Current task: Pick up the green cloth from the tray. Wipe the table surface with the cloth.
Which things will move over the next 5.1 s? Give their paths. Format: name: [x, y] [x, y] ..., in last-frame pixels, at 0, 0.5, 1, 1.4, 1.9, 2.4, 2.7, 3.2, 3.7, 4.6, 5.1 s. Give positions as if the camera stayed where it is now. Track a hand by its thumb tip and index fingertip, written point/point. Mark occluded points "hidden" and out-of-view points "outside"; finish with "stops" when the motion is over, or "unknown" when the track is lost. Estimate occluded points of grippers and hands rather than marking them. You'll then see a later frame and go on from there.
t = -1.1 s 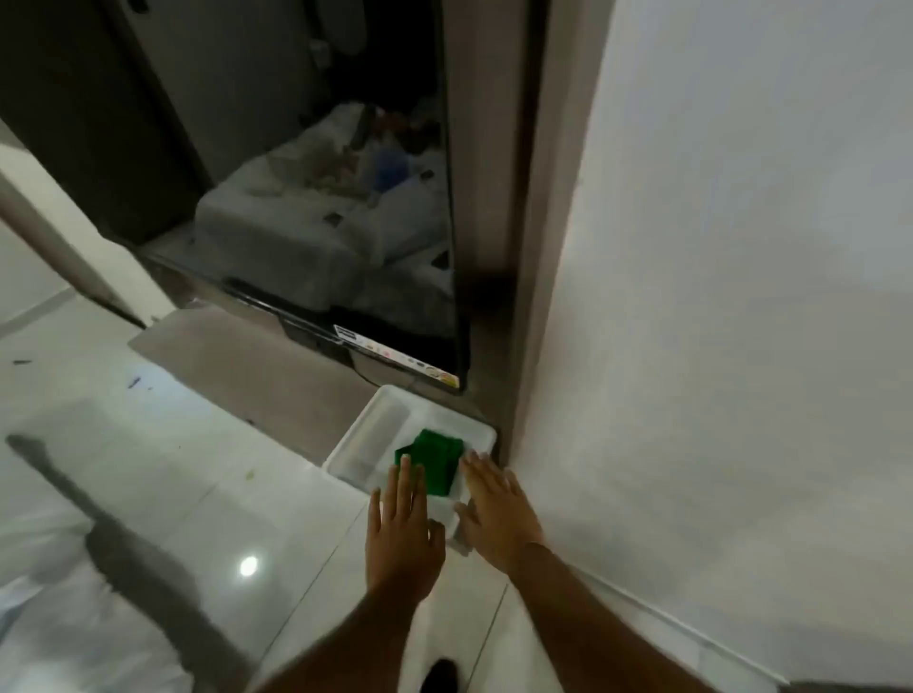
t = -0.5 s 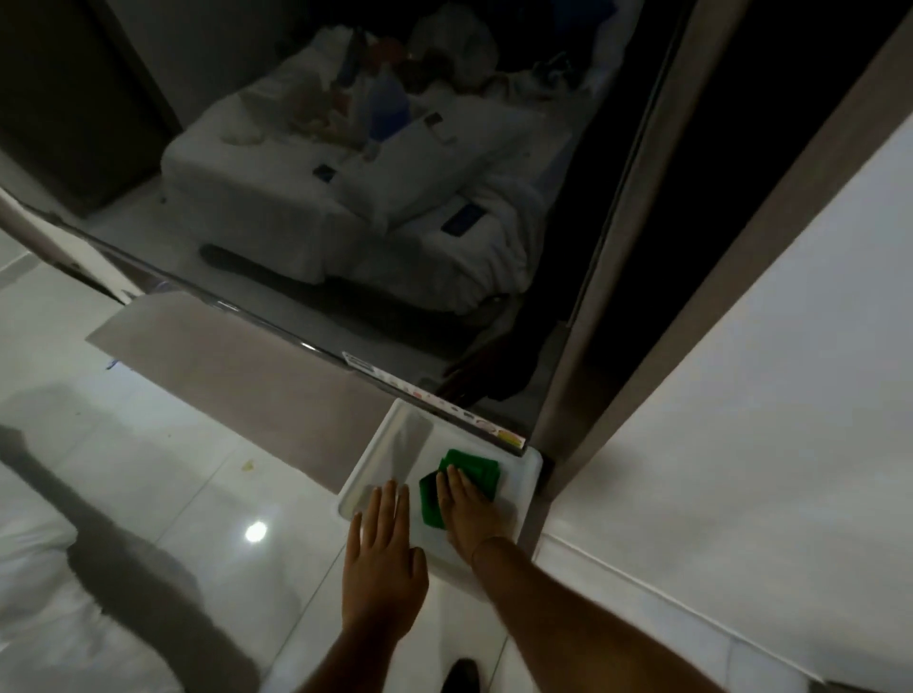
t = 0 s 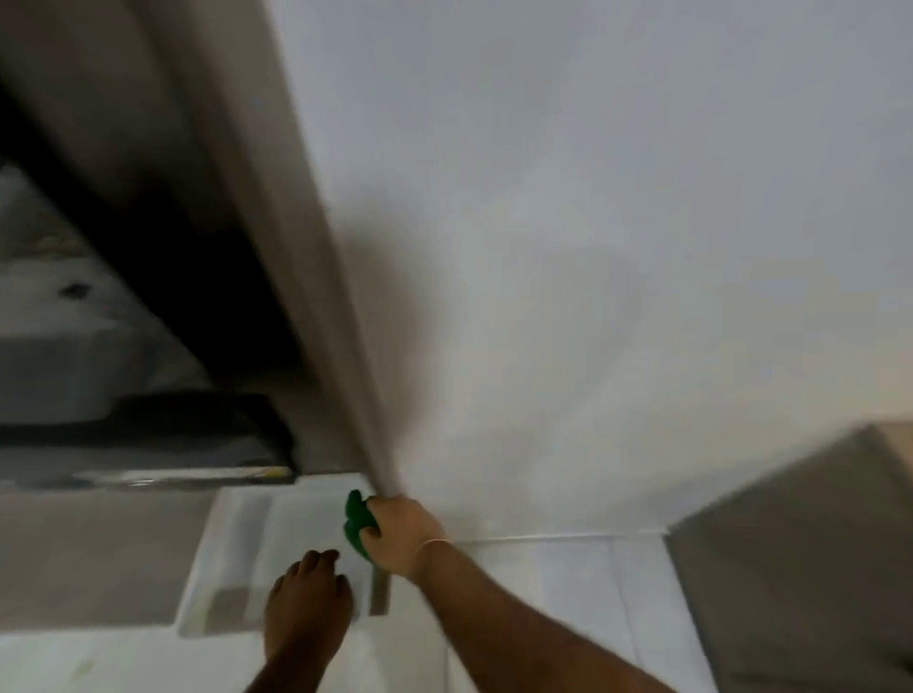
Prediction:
green cloth: [359, 524] outside outside outside outside outside outside outside outside outside [814, 605]
left hand: [338, 572]/[337, 542] [769, 643]/[782, 598] outside outside outside outside outside outside outside outside [755, 603]/[737, 523]
right hand: [365, 525]/[378, 521] outside outside outside outside outside outside outside outside outside [793, 622]/[781, 582]

